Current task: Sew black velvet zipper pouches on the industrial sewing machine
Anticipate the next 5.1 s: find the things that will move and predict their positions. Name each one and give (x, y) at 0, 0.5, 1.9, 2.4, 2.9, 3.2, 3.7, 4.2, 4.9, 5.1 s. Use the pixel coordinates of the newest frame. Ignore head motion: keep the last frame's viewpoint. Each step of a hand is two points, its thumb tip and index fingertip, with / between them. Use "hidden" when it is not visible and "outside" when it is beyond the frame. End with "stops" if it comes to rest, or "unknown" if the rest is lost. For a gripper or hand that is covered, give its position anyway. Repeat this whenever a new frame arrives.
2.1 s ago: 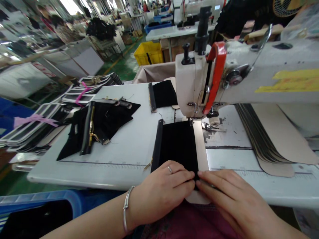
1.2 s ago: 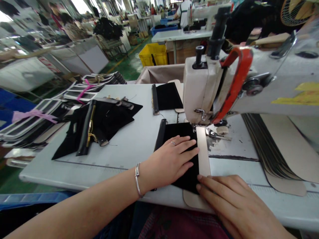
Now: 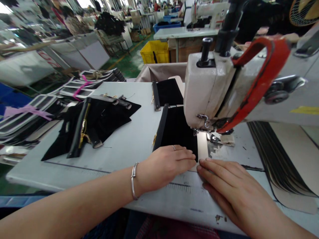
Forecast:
black velvet zipper panel: (176, 131) (175, 121) (173, 112) (174, 110) (168, 90) stops
beige rounded strip: (202, 142) (202, 135) (199, 137) (200, 136) (182, 93) stops
black velvet zipper panel: (98, 119) (98, 119) (98, 119) (98, 119) (98, 119) (98, 119) (98, 119) (98, 119) (63, 101) (122, 134)
beige rounded strip: (300, 154) (300, 154) hidden hidden (212, 177) (205, 187) (200, 187) (202, 171) (200, 170) (200, 175)
left hand: (187, 168)/(197, 166) (190, 153)/(195, 150) (188, 134)/(193, 139) (189, 134)/(193, 137) (190, 147)/(194, 141) (187, 156)/(193, 149) (185, 154)/(192, 148) (151, 138)/(158, 130) (33, 112)/(20, 89) (88, 133)/(88, 111)
right hand: (210, 186)/(198, 171) (205, 171)/(197, 155) unknown

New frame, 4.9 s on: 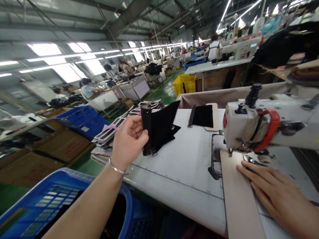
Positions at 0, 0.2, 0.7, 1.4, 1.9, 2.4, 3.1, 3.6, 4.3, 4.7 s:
black velvet zipper panel: (159, 125) (186, 145) (190, 180) (221, 194) (221, 191) (224, 189) (221, 183) (223, 183) (219, 188) (218, 187)
beige rounded strip: (240, 196) (241, 201) (241, 205) (253, 212) (253, 210) (256, 211) (255, 210) (255, 212) (253, 212) (251, 209)
left hand: (147, 130)/(145, 120) (168, 142)/(168, 131) (206, 151)/(205, 151) (227, 156)/(229, 158) (226, 154)/(229, 155) (225, 152)/(227, 153) (231, 234)/(243, 231) (234, 207)/(239, 201) (229, 165)/(231, 157) (229, 164)/(231, 157)
right hand: (253, 187)/(239, 168) (250, 182)/(236, 170) (239, 179)/(230, 166) (241, 177)/(231, 165) (242, 177)/(233, 164) (243, 178)/(233, 163) (249, 194)/(234, 177) stops

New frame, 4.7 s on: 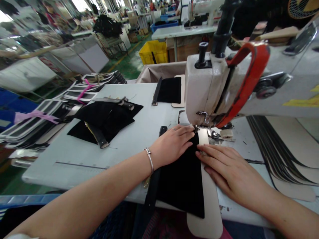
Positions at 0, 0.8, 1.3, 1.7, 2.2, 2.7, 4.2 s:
black velvet zipper panel: (179, 171) (181, 159) (180, 158) (179, 155) (179, 140) (179, 140) (175, 109)
beige rounded strip: (209, 184) (209, 171) (208, 170) (206, 164) (205, 149) (205, 149) (200, 132)
left hand: (193, 143)/(196, 135) (196, 211)/(202, 203) (199, 198)/(204, 189) (197, 163)/(202, 152) (198, 173)/(201, 163) (196, 178)/(200, 175) (192, 137)/(195, 135)
right hand: (209, 169)/(196, 155) (224, 207)/(208, 193) (224, 218)/(202, 203) (221, 205)/(199, 191) (218, 187)/(201, 176) (220, 190)/(201, 179) (203, 156)/(199, 140)

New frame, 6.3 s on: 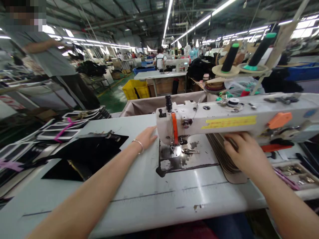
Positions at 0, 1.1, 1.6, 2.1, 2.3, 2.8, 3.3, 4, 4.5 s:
black velvet zipper panel: (82, 147) (82, 147) (82, 147) (82, 147) (82, 147) (82, 147) (82, 147) (82, 147) (93, 147)
beige rounded strip: (238, 150) (245, 152) (212, 176) (177, 201) (181, 193) (182, 192) (182, 190) (182, 184) (180, 178)
left hand: (159, 135)/(160, 128) (233, 155)/(230, 148) (229, 167)/(228, 152) (161, 181)/(175, 173) (165, 171)/(174, 165) (167, 168)/(176, 163) (168, 167)/(176, 163) (143, 169)/(153, 159) (76, 152)/(81, 148)
right hand: (228, 142)/(227, 137) (251, 169)/(253, 150) unknown

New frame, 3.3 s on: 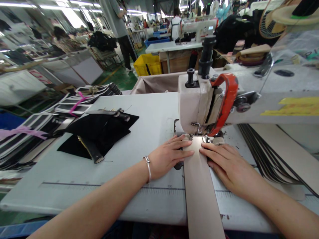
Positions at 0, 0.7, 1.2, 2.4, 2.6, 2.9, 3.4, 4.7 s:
black velvet zipper panel: (96, 124) (96, 124) (98, 124) (145, 189) (170, 178) (175, 173) (179, 172) (181, 185)
beige rounded strip: (200, 188) (200, 179) (197, 171) (194, 167) (197, 168) (199, 168) (203, 172) (208, 186)
left hand: (184, 157)/(194, 153) (154, 155)/(166, 145) (82, 128)/(87, 123) (164, 144)/(166, 150) (182, 151)/(188, 153) (186, 151)/(185, 150) (190, 150)/(188, 150) (186, 141)/(187, 145)
right hand: (210, 163)/(199, 151) (211, 167)/(201, 153) (208, 165)/(199, 153) (200, 162)/(191, 153) (200, 162)/(191, 154) (199, 163)/(192, 154) (200, 163)/(193, 155) (202, 164)/(192, 150)

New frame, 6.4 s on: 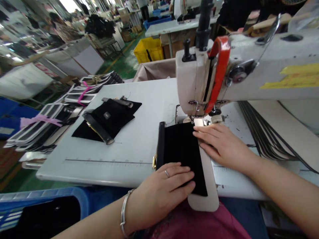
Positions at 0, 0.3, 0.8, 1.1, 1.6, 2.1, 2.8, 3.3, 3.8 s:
black velvet zipper panel: (180, 156) (179, 156) (179, 162) (179, 163) (177, 163) (179, 157) (179, 147) (179, 148) (178, 146)
beige rounded strip: (209, 169) (207, 167) (206, 169) (206, 168) (204, 168) (205, 164) (204, 157) (205, 157) (203, 152)
left hand: (188, 193)/(198, 185) (183, 197)/(194, 190) (190, 135)/(193, 127) (189, 135)/(192, 127) (189, 133)/(193, 126) (189, 140)/(194, 132) (191, 188)/(199, 184) (194, 187)/(202, 184) (191, 147)/(199, 140)
right hand: (202, 144)/(192, 135) (202, 145)/(193, 135) (202, 145)/(192, 135) (202, 145)/(192, 134) (202, 145)/(193, 135) (205, 149)/(196, 139) (220, 199)/(204, 192) (223, 197)/(202, 187) (213, 185)/(196, 174)

